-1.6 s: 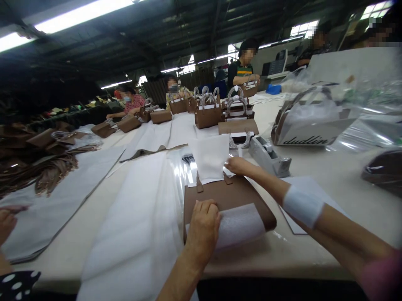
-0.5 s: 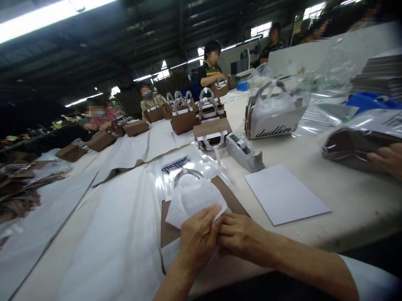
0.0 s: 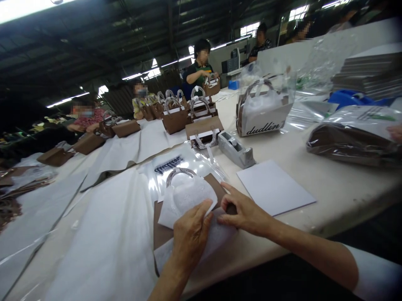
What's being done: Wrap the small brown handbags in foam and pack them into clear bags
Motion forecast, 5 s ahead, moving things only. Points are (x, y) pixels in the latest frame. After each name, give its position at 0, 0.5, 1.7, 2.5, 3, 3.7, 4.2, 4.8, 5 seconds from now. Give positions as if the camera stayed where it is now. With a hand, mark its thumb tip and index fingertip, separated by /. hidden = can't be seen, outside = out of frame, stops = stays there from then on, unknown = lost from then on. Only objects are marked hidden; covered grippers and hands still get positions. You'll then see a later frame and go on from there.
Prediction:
small brown handbag: (192, 214) (192, 213) hidden (192, 216) (190, 220) (192, 224) (193, 220) (196, 225) (195, 224)
white foam sheet: (188, 203) (191, 205) hidden (188, 216) (186, 217) (187, 220) (190, 216) stops
piece of clear tape: hidden hidden hidden hidden (219, 232) (233, 239) hidden hidden hidden
left hand: (209, 215)/(211, 201) (217, 229)/(221, 214) unknown
right hand: (221, 219)/(223, 212) (222, 206)/(222, 208) (237, 139)/(238, 142) unknown

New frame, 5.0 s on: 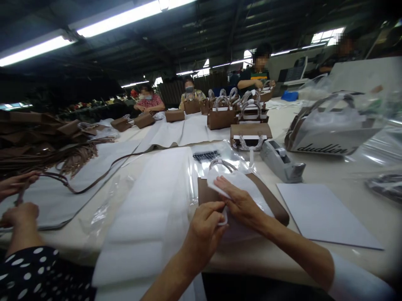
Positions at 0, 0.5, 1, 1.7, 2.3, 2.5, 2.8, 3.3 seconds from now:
small brown handbag: (242, 203) (246, 206) (248, 206) (231, 206) (232, 208) (232, 209) (237, 205) (245, 202)
white foam sheet: (239, 195) (238, 197) (239, 199) (233, 201) (232, 203) (232, 203) (234, 202) (238, 200)
piece of clear tape: hidden hidden hidden hidden (303, 176) (298, 182) (255, 194) (213, 222)
left hand: (223, 224)/(223, 225) (216, 209)/(214, 204) (202, 197)/(201, 194) (208, 227)/(216, 225) unknown
right hand: (223, 195)/(214, 182) (227, 218)/(209, 206) (226, 237)/(211, 222) (298, 148)/(295, 152) (301, 172)/(308, 175) (299, 176)/(306, 182) (262, 194)/(264, 199) (215, 219)/(218, 227)

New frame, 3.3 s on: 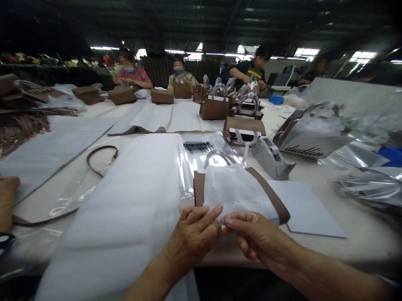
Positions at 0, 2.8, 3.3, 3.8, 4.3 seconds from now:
small brown handbag: (237, 196) (310, 186) stops
white foam sheet: (237, 195) (311, 186) stops
clear plastic bag with logo: (202, 154) (202, 154) (208, 161) stops
left hand: (216, 230)/(220, 227) (193, 215)/(196, 203) (200, 183)/(200, 185) (207, 185)/(207, 188) (206, 181)/(206, 184)
right hand: (224, 219)/(225, 228) (246, 183)/(242, 165) (227, 180)/(224, 181) (227, 181)/(228, 183) (229, 180)/(228, 184)

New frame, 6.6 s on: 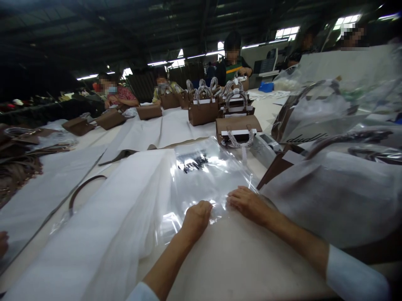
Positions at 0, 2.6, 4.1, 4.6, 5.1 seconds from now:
small brown handbag: (333, 189) (333, 189) (360, 202) (288, 259) (264, 252)
white foam sheet: (338, 196) (338, 196) (351, 199) (297, 273) (270, 252)
clear plastic bag with logo: (202, 182) (204, 195) (212, 192) (210, 185) (210, 205)
left hand: (209, 207)/(211, 212) (203, 192)/(194, 188) (215, 186)/(207, 194) (223, 198)/(219, 210) (233, 246)/(237, 240)
right hand: (231, 204)/(228, 203) (197, 189)/(198, 180) (372, 105)/(365, 130) (381, 229)/(392, 239) (344, 259)/(336, 251)

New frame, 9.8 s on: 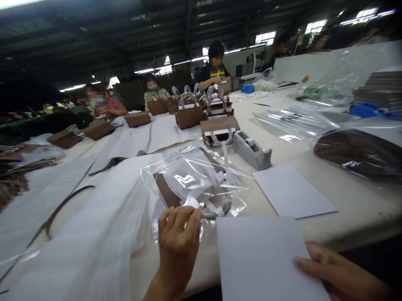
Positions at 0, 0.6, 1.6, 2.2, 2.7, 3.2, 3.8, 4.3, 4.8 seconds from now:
small brown handbag: (190, 181) (190, 181) (190, 181) (190, 181) (190, 181) (186, 172) (186, 171) (185, 168) (182, 162)
white foam sheet: (190, 178) (190, 178) (190, 178) hidden hidden (210, 181) (209, 180) (203, 178) (184, 164)
clear plastic bag with logo: (192, 184) (193, 180) (198, 178) (198, 178) (196, 180) (192, 176) (192, 175) (188, 173) (181, 171)
white cardboard sheet: (264, 261) (188, 172) (191, 172) (191, 172) (191, 172) (185, 166) (185, 165) (183, 157) hidden
white cardboard sheet: (292, 191) (292, 191) (294, 181) (316, 174) (285, 261) (244, 247) (211, 202) hidden hidden
left hand: (198, 218)/(203, 211) (200, 213)/(201, 212) (287, 210)/(289, 199) (293, 193)/(300, 186) (205, 209)/(213, 195) (198, 194)/(199, 190) (199, 189)/(198, 186) (191, 179)/(187, 176) (173, 156)/(175, 151)
right hand: (287, 252)/(292, 272) (202, 173)/(205, 178) (316, 204)/(301, 195) (342, 185)/(324, 171) (310, 246)/(298, 250) (269, 234)/(263, 234) (220, 203)/(216, 203) (209, 219)/(206, 206) (198, 166)/(197, 169)

